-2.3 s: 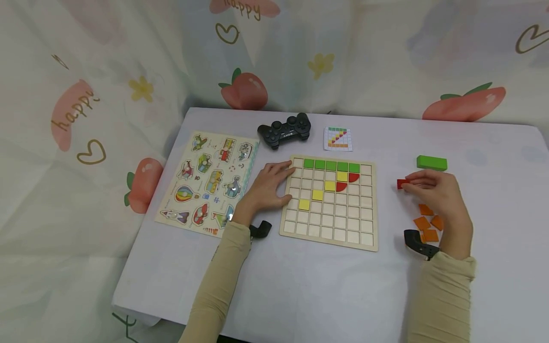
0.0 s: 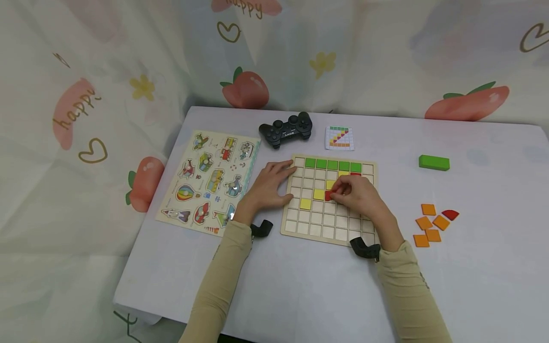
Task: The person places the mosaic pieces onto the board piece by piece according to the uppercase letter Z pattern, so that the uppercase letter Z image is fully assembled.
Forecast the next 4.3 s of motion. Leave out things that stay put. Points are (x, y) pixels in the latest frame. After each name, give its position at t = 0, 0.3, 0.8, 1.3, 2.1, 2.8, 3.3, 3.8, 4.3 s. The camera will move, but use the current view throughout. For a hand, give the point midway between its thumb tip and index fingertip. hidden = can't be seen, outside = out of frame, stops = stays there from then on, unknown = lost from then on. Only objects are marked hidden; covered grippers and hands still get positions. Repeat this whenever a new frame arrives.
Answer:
red quarter-circle mosaic piece: (450, 214) (450, 214) (450, 214) (450, 214) (450, 214) (433, 200) (427, 196) stops
right hand: (341, 195) (342, 196) (343, 194) (389, 181) (462, 204) (443, 196) (433, 194) (433, 195) (427, 193)

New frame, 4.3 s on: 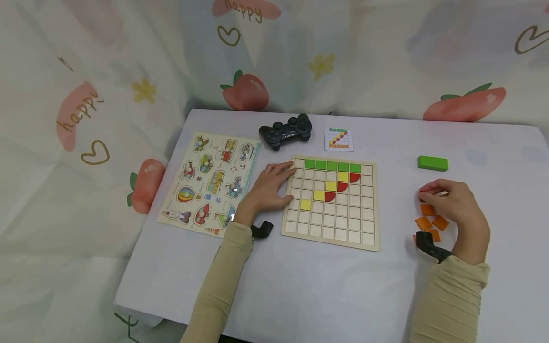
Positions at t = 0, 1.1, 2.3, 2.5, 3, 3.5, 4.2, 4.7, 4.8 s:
red quarter-circle mosaic piece: (425, 194) (373, 190) (315, 205) stops
right hand: (426, 194) (384, 190) (329, 205) (328, 205) (327, 205) (331, 202) (344, 189) (350, 183) (350, 183)

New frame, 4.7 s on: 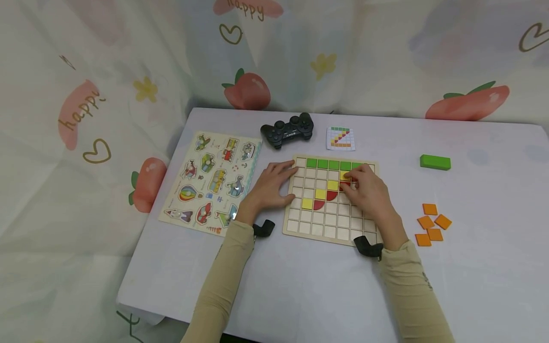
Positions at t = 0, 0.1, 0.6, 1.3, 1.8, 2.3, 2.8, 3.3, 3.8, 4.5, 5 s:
orange square mosaic piece: (430, 209) (430, 209) (430, 209) (430, 209) (408, 203) (320, 213) (308, 215) stops
right hand: (352, 182) (352, 182) (369, 181) (432, 209) (413, 201) (328, 214) (315, 217) (316, 219) (317, 219) (435, 211) (448, 219)

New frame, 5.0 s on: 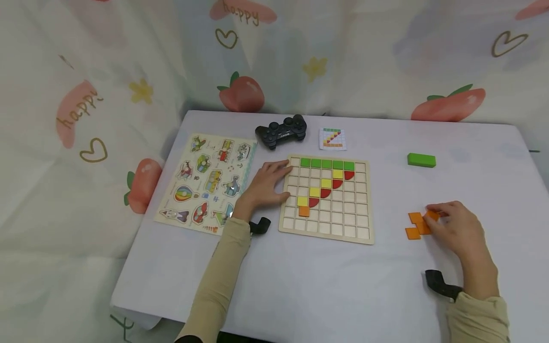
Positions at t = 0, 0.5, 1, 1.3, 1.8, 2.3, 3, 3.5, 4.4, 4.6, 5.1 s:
orange square mosaic piece: (432, 215) (337, 214) (318, 218) (317, 218) (315, 214) stops
orange square mosaic piece: (416, 218) (416, 218) (416, 218) (416, 218) (416, 218) (416, 218) (420, 220) (350, 211) (324, 215) stops
right hand: (435, 212) (342, 212) (318, 217) (319, 216) (319, 215) (331, 212) (421, 220) (358, 211) (339, 216) (366, 212) (435, 234)

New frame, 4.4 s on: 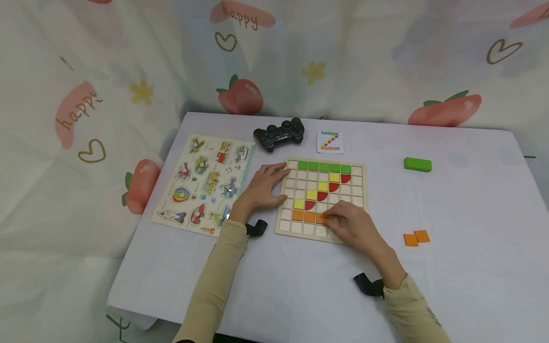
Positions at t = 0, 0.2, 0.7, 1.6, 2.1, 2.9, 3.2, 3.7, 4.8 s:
orange square mosaic piece: (422, 235) (422, 235) (421, 237) (360, 216) (333, 220) stops
orange square mosaic piece: (411, 240) (411, 240) (411, 240) (411, 240) (411, 240) (411, 240) (411, 242) (416, 238) (350, 221)
right hand: (335, 219) (362, 215) (430, 238) (371, 219) (345, 225) (402, 236) (407, 238) (422, 240) (359, 224)

